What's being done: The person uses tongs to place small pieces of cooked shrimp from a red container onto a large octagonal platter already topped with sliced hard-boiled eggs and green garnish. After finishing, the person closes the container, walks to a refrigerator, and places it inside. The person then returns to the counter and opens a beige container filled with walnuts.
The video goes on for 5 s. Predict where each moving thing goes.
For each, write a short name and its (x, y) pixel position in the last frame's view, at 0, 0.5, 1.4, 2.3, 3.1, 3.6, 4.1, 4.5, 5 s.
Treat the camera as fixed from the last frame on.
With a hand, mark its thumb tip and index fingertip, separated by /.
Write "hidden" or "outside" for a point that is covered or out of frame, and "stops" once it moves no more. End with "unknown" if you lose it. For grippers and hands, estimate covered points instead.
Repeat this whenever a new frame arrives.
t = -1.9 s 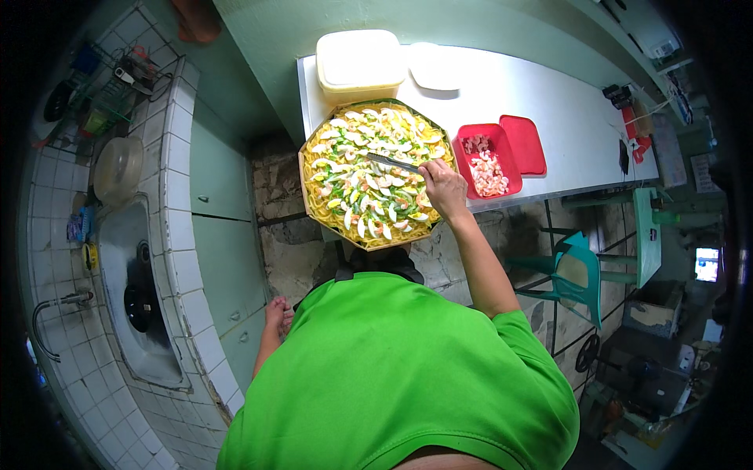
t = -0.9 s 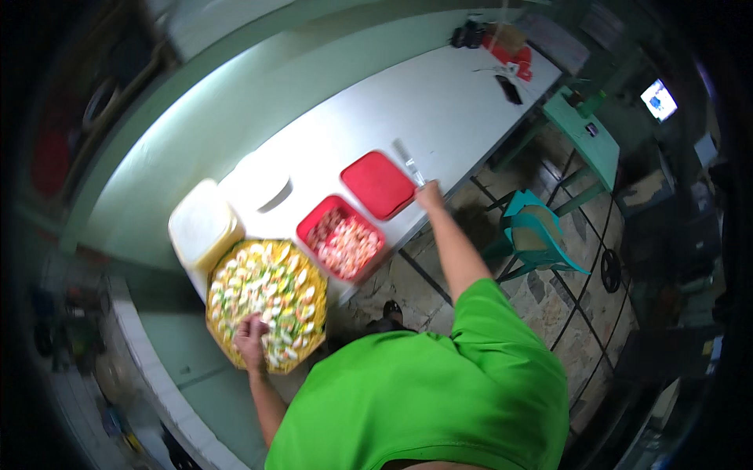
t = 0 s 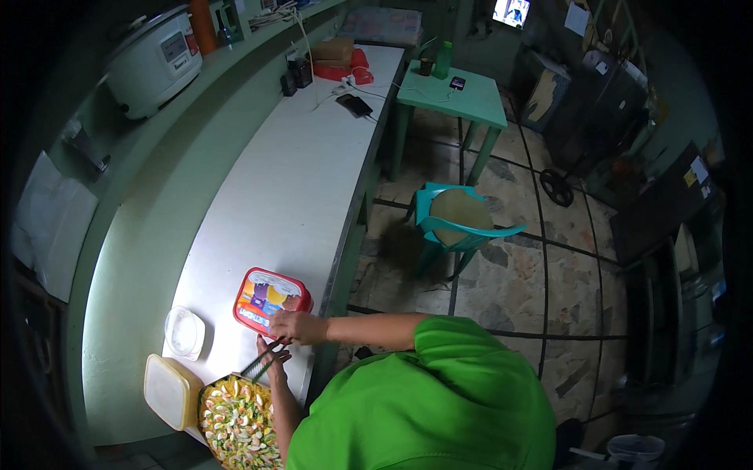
metal tongs: (260, 358) (272, 268) (390, 279) (596, 237) (636, 205) (653, 201) (647, 186) (654, 170) (654, 170)
red plastic shrimp container: (269, 310) (274, 312) (357, 321) (601, 273) (638, 217) (636, 185) (644, 172) stops
red lid with colorful birthday label: (271, 302) (272, 306) (352, 316) (602, 271) (638, 217) (637, 184) (644, 171) stops
left hand: (260, 336)/(260, 334) (271, 332)/(270, 335) (336, 344)/(319, 321) (578, 274)/(575, 255) (625, 219)/(622, 213) (625, 187)/(616, 184) (633, 173)/(627, 173) (634, 167)/(629, 168) (637, 173)/(631, 173)
right hand: (283, 333)/(270, 327) (288, 291)/(292, 283) (383, 307)/(380, 303) (597, 255)/(596, 255) (634, 213)/(632, 215) (649, 203)/(647, 206) (649, 190)/(646, 194) (654, 173)/(655, 177) (654, 174)/(655, 175)

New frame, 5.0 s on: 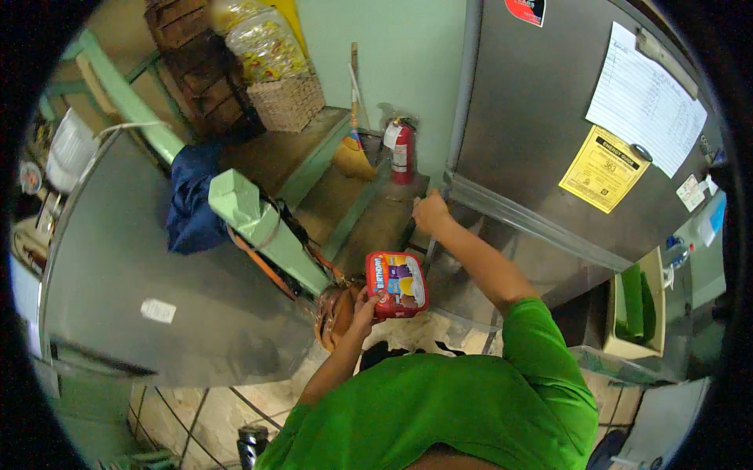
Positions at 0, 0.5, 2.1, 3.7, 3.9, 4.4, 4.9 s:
metal tongs: (402, 201) (563, 288) (512, 459) outside outside outside hidden
red plastic shrimp container: (397, 290) (401, 282) (485, 227) hidden hidden hidden hidden
red lid with colorful birthday label: (397, 282) (406, 275) (488, 222) hidden hidden hidden hidden
gray lower refrigerator door: (518, 264) (520, 316) (510, 312) hidden hidden hidden hidden
left hand: (380, 294)/(370, 289) (393, 280)/(388, 272) (430, 310)/(430, 315) unknown
right hand: (413, 218)/(418, 206) (529, 319)/(490, 315) (494, 468)/(480, 452) outside outside outside unknown

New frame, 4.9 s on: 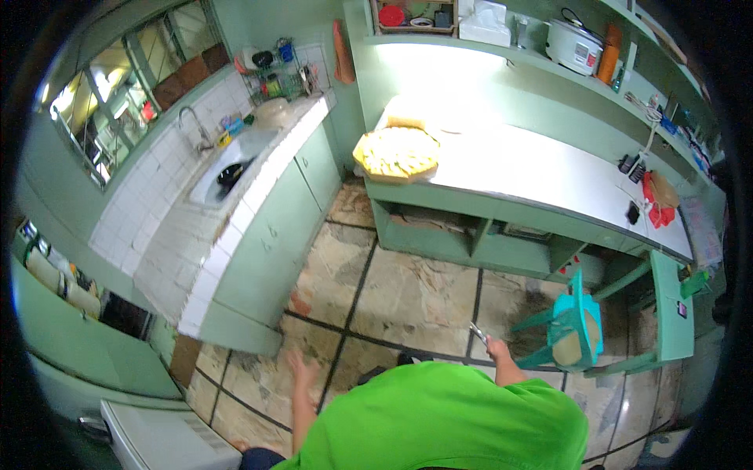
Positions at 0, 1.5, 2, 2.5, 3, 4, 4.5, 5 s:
metal tongs: (480, 335) (459, 263) (465, 193) (436, 123) (425, 119) (415, 136) (423, 118) (424, 114)
translucent beige container lid: (408, 108) (408, 108) (408, 102) (371, 83) (337, 134) (329, 148) (331, 147) (332, 142)
left hand: (310, 356)/(286, 347) (392, 129)/(399, 116) (396, 120)/(399, 116) (358, 90)/(361, 91) (322, 141)/(323, 144) (311, 155)/(312, 159) (313, 155)/(315, 159) (317, 150)/(318, 155)
right hand: (485, 335)/(489, 351) (454, 266)/(447, 282) (455, 200)/(444, 207) (433, 130)/(435, 137) (429, 119)/(431, 125) (420, 137)/(422, 146) (429, 116)/(432, 121) (430, 113)/(435, 117)

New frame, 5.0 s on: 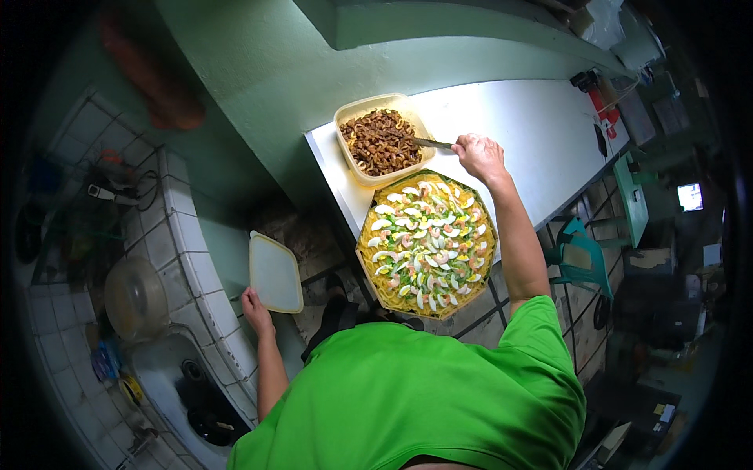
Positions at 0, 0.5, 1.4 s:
metal tongs: (431, 143) (422, 222) (429, 150)
right hand: (455, 148)/(459, 149) (446, 223)/(454, 230) (446, 153)/(449, 157)

